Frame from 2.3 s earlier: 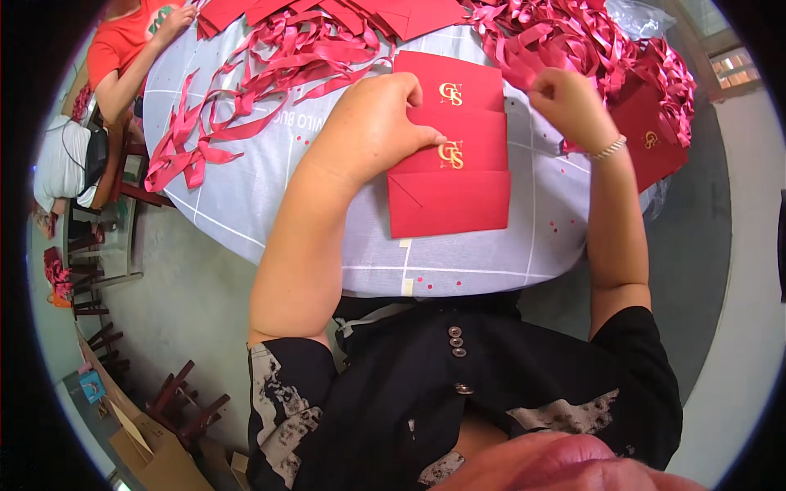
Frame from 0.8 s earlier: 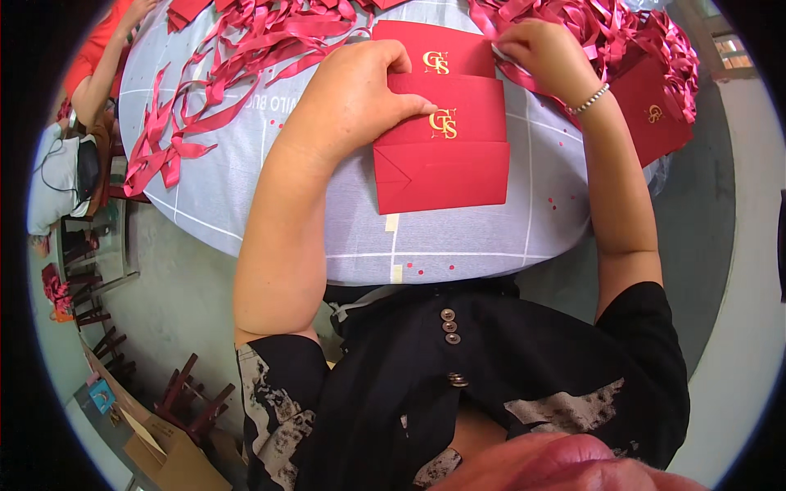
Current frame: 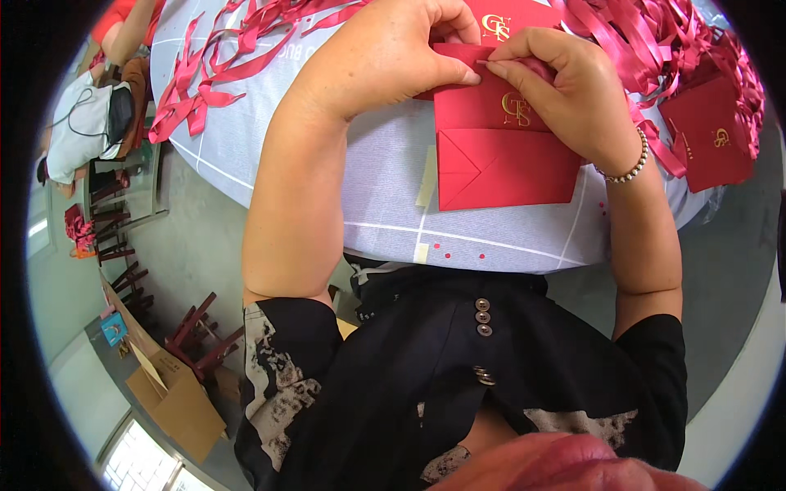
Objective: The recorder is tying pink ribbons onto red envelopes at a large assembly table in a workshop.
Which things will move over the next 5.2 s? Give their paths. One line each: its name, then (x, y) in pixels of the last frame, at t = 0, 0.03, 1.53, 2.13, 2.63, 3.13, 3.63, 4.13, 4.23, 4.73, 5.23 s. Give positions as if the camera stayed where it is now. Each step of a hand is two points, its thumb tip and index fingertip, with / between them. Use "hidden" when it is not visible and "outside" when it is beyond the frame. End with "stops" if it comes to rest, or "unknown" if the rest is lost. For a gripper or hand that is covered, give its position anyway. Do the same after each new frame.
red paper gift bag with gold logo: (506, 129) (507, 129) (522, 101) (514, 102) (517, 104) (512, 106) (514, 110) (517, 113) (520, 113) (515, 116) (533, 118)
pink satin ribbon: (639, 120) (640, 122) (611, 132) (642, 114) (642, 114) (640, 110) (638, 110) (636, 110) (639, 111) (613, 73) (537, 53)
left hand: (467, 81)/(468, 53) (468, 80)/(468, 53) (452, 52)/(461, 27) (456, 56)/(467, 29) (461, 61)/(473, 39) (456, 59)/(469, 36) (463, 50)/(477, 38) (478, 53)/(480, 46) (480, 51)/(482, 47) (477, 48)/(481, 38) (499, 65)/(510, 47)
right hand: (500, 67)/(505, 59) (499, 66)/(504, 58) (532, 34)/(530, 38) (507, 55)/(508, 55) (509, 52)/(515, 60) (507, 53)/(513, 55) (504, 58)/(514, 58) (498, 62)/(503, 70) (501, 60)/(507, 69) (505, 49)/(509, 50) (531, 63)/(545, 40)

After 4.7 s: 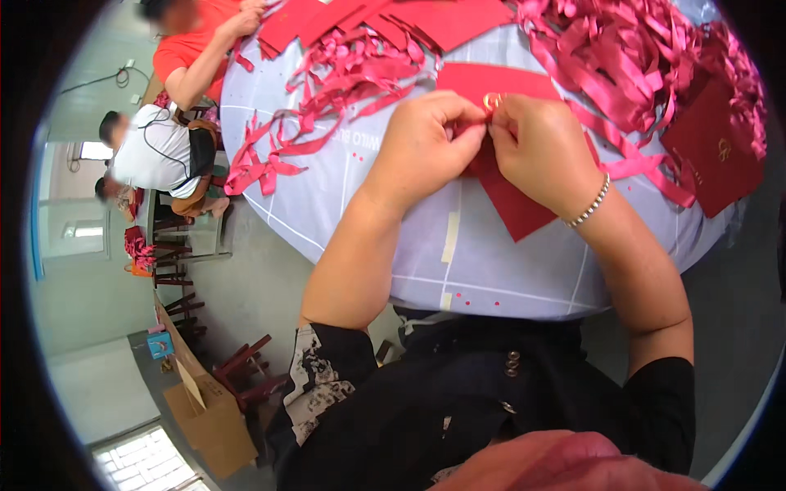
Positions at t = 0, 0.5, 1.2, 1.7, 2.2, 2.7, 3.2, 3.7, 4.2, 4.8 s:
red paper gift bag with gold logo: (516, 184) (529, 184) (543, 220) (539, 230) (538, 234) (513, 197) (498, 209) (490, 186) (477, 190) (502, 206)
pink satin ribbon: (596, 125) (525, 126) (539, 152) (537, 186) (561, 206) (548, 161) (503, 160) (532, 118) (502, 124) (537, 158)
left hand: (478, 131)/(480, 121) (497, 143)/(503, 125) (518, 172)/(511, 159) (517, 185)/(527, 169) (493, 183)/(501, 156) (468, 137)/(475, 123) (502, 125)/(495, 105) (483, 142)/(472, 118) (464, 141)/(456, 130) (503, 175)/(485, 134)
right hand: (501, 127)/(506, 126) (523, 135)/(526, 114) (529, 173)/(508, 129) (528, 156)/(530, 150) (510, 169)/(514, 161) (519, 115)/(528, 111) (507, 169)/(508, 158) (590, 103)/(593, 101) (541, 116)/(556, 128) (531, 108)/(558, 111)

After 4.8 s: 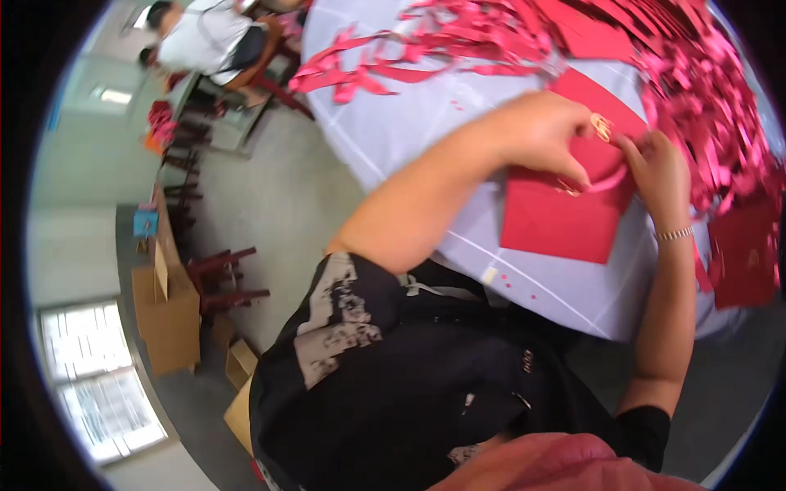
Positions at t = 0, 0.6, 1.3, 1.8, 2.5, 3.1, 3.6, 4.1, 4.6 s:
red paper gift bag with gold logo: (565, 209) (555, 182) (564, 201) (567, 199) (579, 239) (600, 268) (608, 275) (573, 244) (591, 198)
pink satin ribbon: (607, 182) (606, 174) (591, 182) (597, 184) (609, 257) (606, 214) (600, 231) (615, 166) (652, 185)
left hand: (579, 182)/(576, 138) (572, 139)/(566, 121) (577, 151)/(576, 135) (579, 154)/(581, 138) (592, 209)/(606, 196) (588, 243)/(602, 235) (588, 260)/(595, 243) (597, 204)/(602, 192) (573, 125)/(593, 123)
right hand: (621, 137)/(640, 151) (607, 142)/(607, 141) (603, 147)/(605, 144) (612, 161)/(609, 153) (624, 201)/(619, 193) (626, 146)/(620, 164) (594, 148)/(560, 147) (614, 120)/(627, 156) (680, 131)/(676, 136)

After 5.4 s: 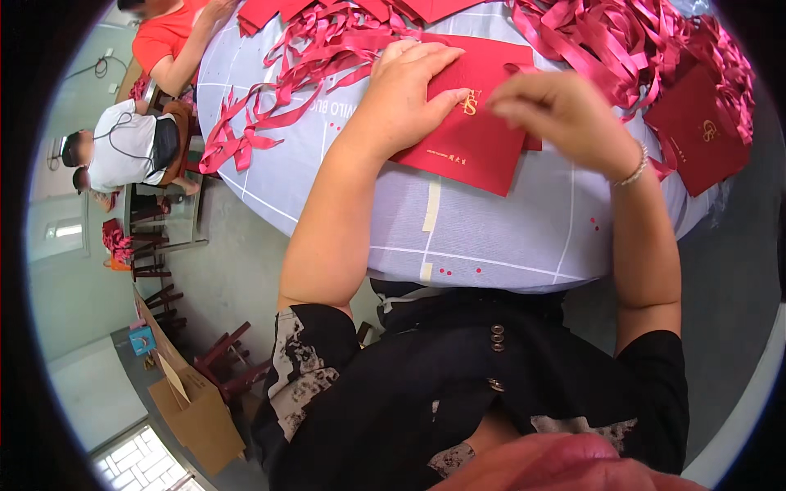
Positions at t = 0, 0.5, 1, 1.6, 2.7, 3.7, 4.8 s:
red paper gift bag with gold logo: (464, 129) (477, 149) (481, 151) (497, 143) (493, 147) (518, 151) (514, 148)
pink satin ribbon: (516, 69) (451, 46) (462, 54) (457, 56) (458, 56) (473, 56) (467, 60)
pink satin ribbon: (639, 129) (594, 99) (603, 113) (641, 160) (615, 134) (627, 138) (550, 124)
left hand: (458, 94)/(458, 53) (472, 117)/(483, 82) (472, 120)/(478, 86) (459, 118)/(469, 85) (458, 112)/(465, 81) (483, 112)/(491, 81) (468, 101)/(458, 88)
right hand: (503, 115)/(494, 106) (488, 117)/(488, 110) (500, 119)/(505, 111) (516, 76)/(511, 66) (486, 99)/(487, 95) (500, 89)/(506, 79) (522, 50)/(544, 52)

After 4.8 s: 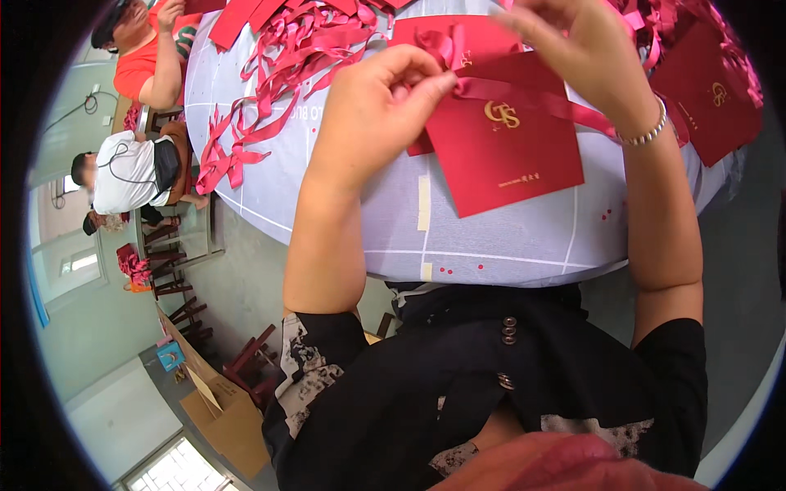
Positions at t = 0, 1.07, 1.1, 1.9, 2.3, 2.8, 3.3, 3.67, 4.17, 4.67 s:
red paper gift bag with gold logo: (504, 133) (475, 135) (475, 136) (475, 149) (471, 154) (490, 149) (487, 157) (489, 141) (493, 162) (478, 155)
pink satin ribbon: (440, 44) (480, 43) (477, 43) (486, 49) (478, 53) (481, 47) (475, 49) (466, 39) (479, 63) (464, 47)
pink satin ribbon: (540, 102) (508, 72) (510, 66) (514, 101) (491, 105) (509, 110) (484, 127) (475, 115) (464, 141) (490, 117)
left hand: (447, 88)/(435, 76) (434, 81)/(422, 86) (434, 77)/(422, 86) (457, 75)/(446, 86) (451, 77)/(441, 92) (466, 95)/(453, 85) (470, 104)/(458, 91) (461, 89)/(458, 79) (464, 120)/(457, 107) (452, 105)/(460, 92)
right hand: (497, 25)/(521, 23) (595, 41)/(592, 37) (598, 30)/(593, 24) (631, 35)/(614, 22) (528, 61)/(505, 52) (513, 74)/(501, 57) (490, 82)/(487, 74) (477, 66)/(477, 61) (493, 99)/(486, 83) (495, 85)/(481, 68)

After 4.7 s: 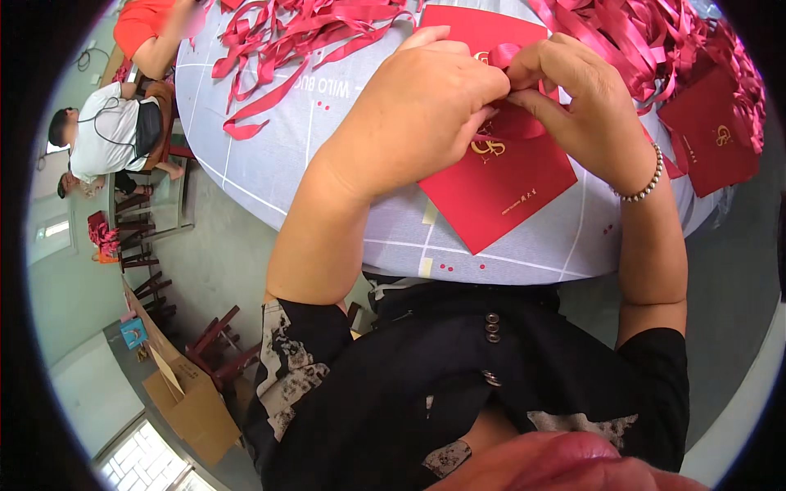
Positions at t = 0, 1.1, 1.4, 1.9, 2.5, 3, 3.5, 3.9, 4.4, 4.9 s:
red paper gift bag with gold logo: (497, 166) (506, 197) (534, 226) (540, 232) (454, 227) (453, 189) (457, 183) (450, 146) (589, 105) (684, 133)
pink satin ribbon: (504, 53) (518, 76) (562, 119) (536, 139) (542, 159) (502, 128) (538, 112) (524, 67) (650, 54) (745, 146)
pink satin ribbon: (516, 129) (549, 166) (570, 177) (567, 176) (536, 81) (517, 56) (514, 65) (462, 44) (608, 57) (725, 144)
left hand: (479, 109)/(490, 98) (509, 140)/(515, 126) (529, 201)/(539, 192) (537, 201)/(544, 191) (516, 112)/(512, 109) (504, 74)/(489, 93) (501, 74)/(469, 90) (441, 23)/(424, 53) (442, 18)/outside (477, 100)/(449, 35)
right hand: (524, 97)/(517, 77) (582, 64)/(599, 67) (554, 83)/(560, 88) (514, 86)/(503, 102) (552, 43)/(552, 50) (514, 133)/(507, 127) (549, 135)/(551, 129) (548, 61)/(550, 30) (654, 86)/(656, 46) (725, 156)/(741, 153)

